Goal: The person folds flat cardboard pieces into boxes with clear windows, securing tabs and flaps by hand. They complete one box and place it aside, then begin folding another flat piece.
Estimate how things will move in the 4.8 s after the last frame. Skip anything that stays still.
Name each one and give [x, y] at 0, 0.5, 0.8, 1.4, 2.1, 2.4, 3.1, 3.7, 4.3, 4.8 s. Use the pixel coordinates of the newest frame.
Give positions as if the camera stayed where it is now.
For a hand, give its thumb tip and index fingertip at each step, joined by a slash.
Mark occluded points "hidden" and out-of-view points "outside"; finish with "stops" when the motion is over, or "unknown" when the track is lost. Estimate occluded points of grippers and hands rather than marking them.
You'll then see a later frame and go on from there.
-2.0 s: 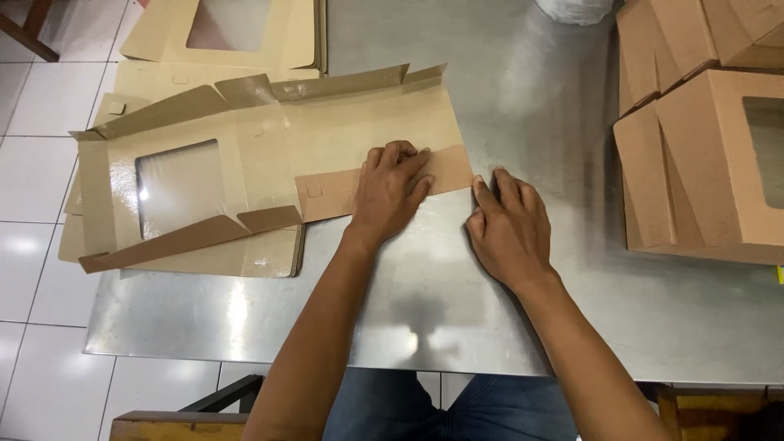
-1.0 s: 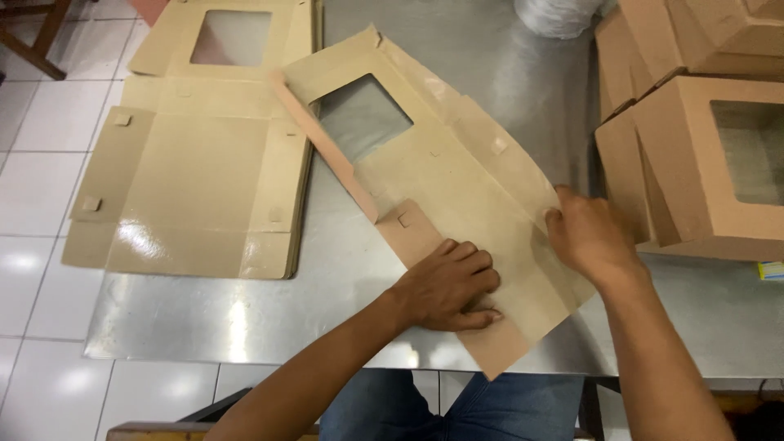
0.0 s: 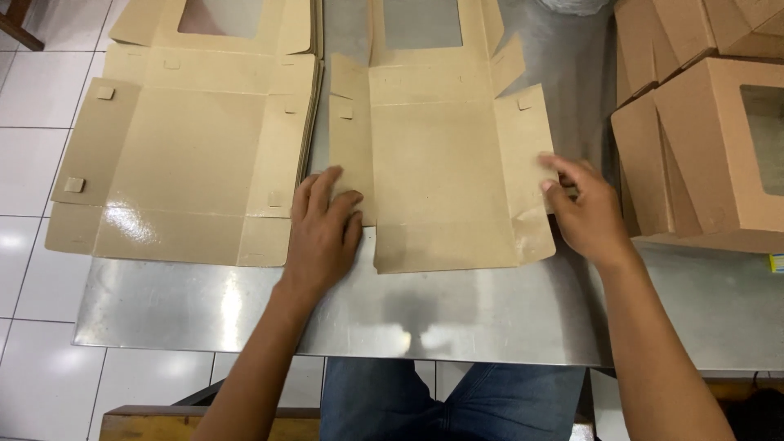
brown cardboard box with clear window: [435, 110] [438, 115] [443, 109] [451, 98] [474, 95] [475, 96] [479, 97] [473, 94] [463, 90] [444, 96]
left hand: [355, 211]/[357, 197] [389, 278]/[376, 223] [385, 244]/[368, 204] [468, 217]/[473, 194] [513, 190]/[507, 199] [505, 189]/[500, 201] [519, 187]/[511, 195] [505, 187]/[503, 189] [497, 182]/[493, 178] [344, 180]/[324, 160]
right hand: [548, 184]/[541, 156] [531, 268]/[520, 209] [527, 254]/[526, 195] [517, 210]/[527, 184] [542, 194]/[544, 169] [533, 193]/[530, 172] [526, 188]/[525, 175] [528, 186]/[522, 200] [524, 184]/[522, 179] [539, 185]/[544, 142]

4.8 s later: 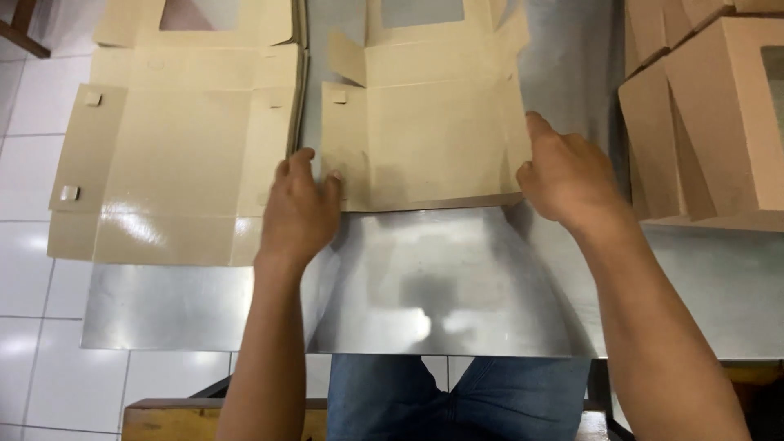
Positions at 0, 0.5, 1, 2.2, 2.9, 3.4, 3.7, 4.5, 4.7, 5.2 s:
brown cardboard box with clear window: [429, 81] [412, 83] [407, 95] [402, 100] [409, 98] [423, 96] [432, 92] [449, 89] stops
left hand: [330, 175]/[310, 155] [351, 199]/[358, 201] [370, 196]/[375, 191] [370, 203]/[384, 219] [383, 200]/[397, 214] [392, 197]/[400, 211] [402, 182]/[400, 191] [409, 186]/[398, 194] [409, 184]/[398, 191] [401, 203]/[394, 222]
right hand: [535, 171]/[540, 124] [509, 148]/[527, 99] [401, 197]/[412, 203] [399, 197]/[408, 208] [396, 189]/[402, 207] [408, 191]/[412, 196] [409, 203]/[411, 207] [409, 208]/[413, 210] [408, 209]/[411, 212] [412, 198]/[411, 207]

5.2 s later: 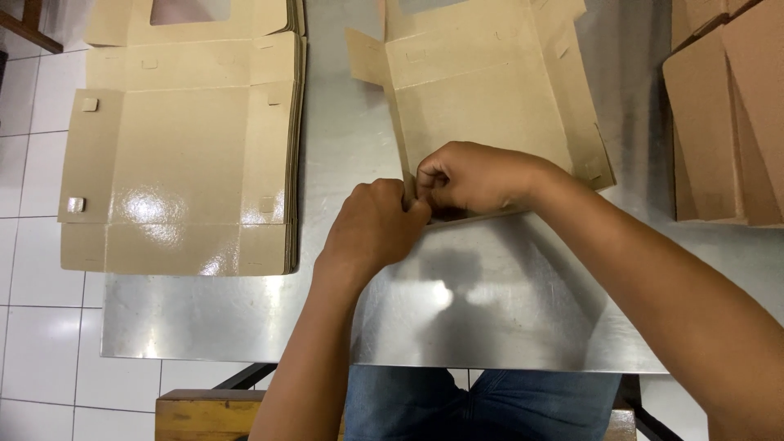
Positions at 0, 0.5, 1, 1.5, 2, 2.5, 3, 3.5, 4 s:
brown cardboard box with clear window: [468, 74] [474, 69] [462, 90] [465, 90] [468, 84] [461, 81] stops
left hand: [412, 207]/[405, 227] [404, 203]/[386, 204] [345, 212]/[337, 207] [343, 215]/[346, 229] [393, 147]/[343, 157] [377, 73]/[384, 55] [386, 74]/outside [387, 69]/outside [417, 53]/[409, 14]
right hand: [423, 201]/[423, 211] [474, 201]/[486, 213] [427, 252]/[430, 241] [432, 247]/[435, 245] [442, 227]/[438, 200] [535, 86]/[555, 36] [556, 85]/outside [548, 82]/outside [554, 86]/[542, 15]

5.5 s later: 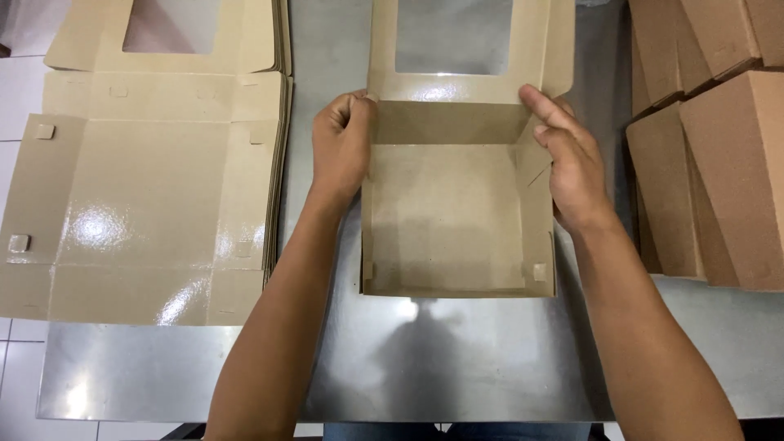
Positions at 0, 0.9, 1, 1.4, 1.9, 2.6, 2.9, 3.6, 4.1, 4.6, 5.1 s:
brown cardboard box with clear window: [451, 135] [464, 154] [464, 152] [465, 154] [463, 149] [462, 150] [456, 152] [463, 155] [460, 160] [455, 165] [453, 167]
left hand: [367, 107]/[365, 131] [372, 146]/[347, 109] [382, 145]/[360, 110] [546, 153]/[528, 180] [551, 160]/[528, 170] [532, 161]/[527, 179] [527, 156]/[523, 179] [537, 160]/[530, 178] [536, 162]/[532, 169] [529, 167]/[526, 176] [530, 179]/[523, 188]
right hand: [541, 137]/[527, 89] [544, 165]/[528, 148] [543, 166]/[528, 149] [540, 164]/[557, 143] [535, 173]/[556, 139] [554, 176]/[554, 151] [553, 179]/[551, 150] [559, 164]/[550, 147] [545, 165]/[545, 150] [547, 161]/[548, 150] [531, 160]/[533, 150]

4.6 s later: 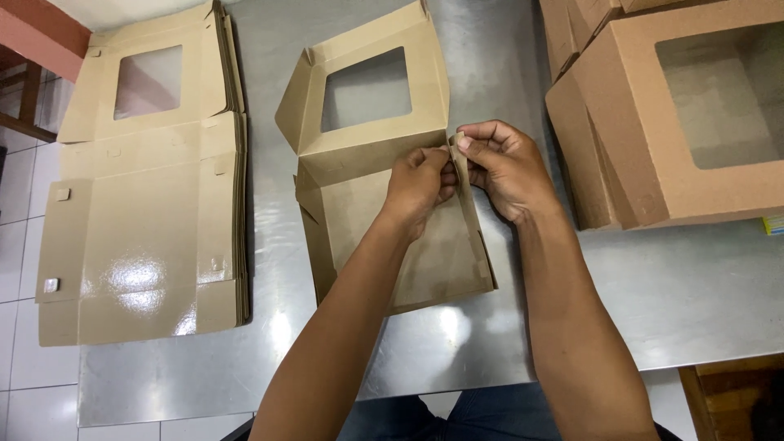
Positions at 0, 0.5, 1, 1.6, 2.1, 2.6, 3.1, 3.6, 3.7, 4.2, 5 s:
brown cardboard box with clear window: [380, 159] [380, 161] [378, 167] [360, 168] [364, 170] [373, 170] [370, 172] [377, 173] [374, 174] [364, 178] [381, 175]
left hand: [447, 148]/[453, 157] [453, 159]/[456, 169] [269, 174]/[266, 176] [304, 177]/[311, 183] [308, 184]/[323, 198] [319, 195]/[330, 203] [316, 196]/[324, 208] [322, 196]/[328, 206] [317, 198]/[323, 206] [298, 192]/[310, 205] [308, 190]/[318, 203]
right hand: [455, 140]/[460, 130] [438, 142]/[447, 132] [470, 130]/[469, 115] [295, 183]/[310, 193] [311, 202]/[317, 198] [316, 202]/[320, 195] [316, 197]/[319, 191] [313, 205]/[316, 196] [312, 204]/[316, 196] [313, 210]/[316, 201] [320, 195]/[325, 201]

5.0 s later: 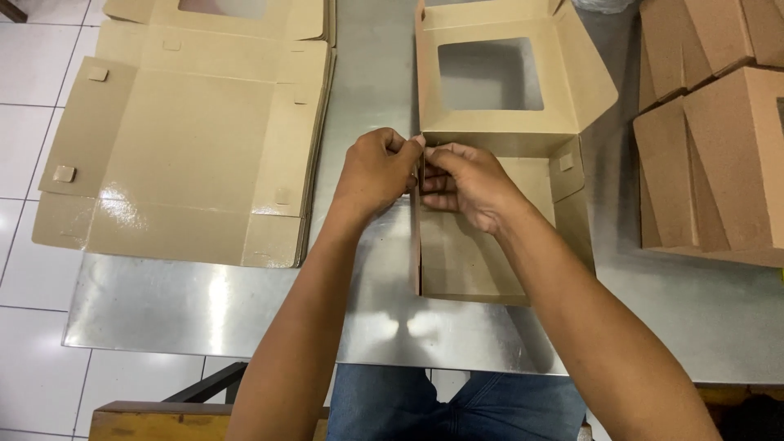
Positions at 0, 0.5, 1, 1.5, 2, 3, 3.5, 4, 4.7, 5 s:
brown cardboard box with clear window: [497, 149] [495, 150] [495, 151] [488, 153] [488, 154] [494, 175] [485, 261] [474, 248] [469, 247] [468, 249]
left hand: [416, 144]/[414, 161] [421, 146]/[413, 147] [407, 163]/[401, 169] [393, 174]/[402, 178] [397, 174]/[396, 169] [424, 196]/[400, 194] [424, 152]/[380, 130] [406, 157]/[386, 117] [457, 132]/[464, 102] [479, 114]/[479, 115]
right hand: [425, 153]/[421, 161] [422, 158]/[416, 165] [436, 169]/[428, 173] [575, 149]/[580, 159] [568, 156]/[574, 177] [564, 184]/[573, 204] [551, 269]/[576, 287] [553, 138]/[558, 133] [532, 129]/[525, 121] [538, 124]/[528, 121]

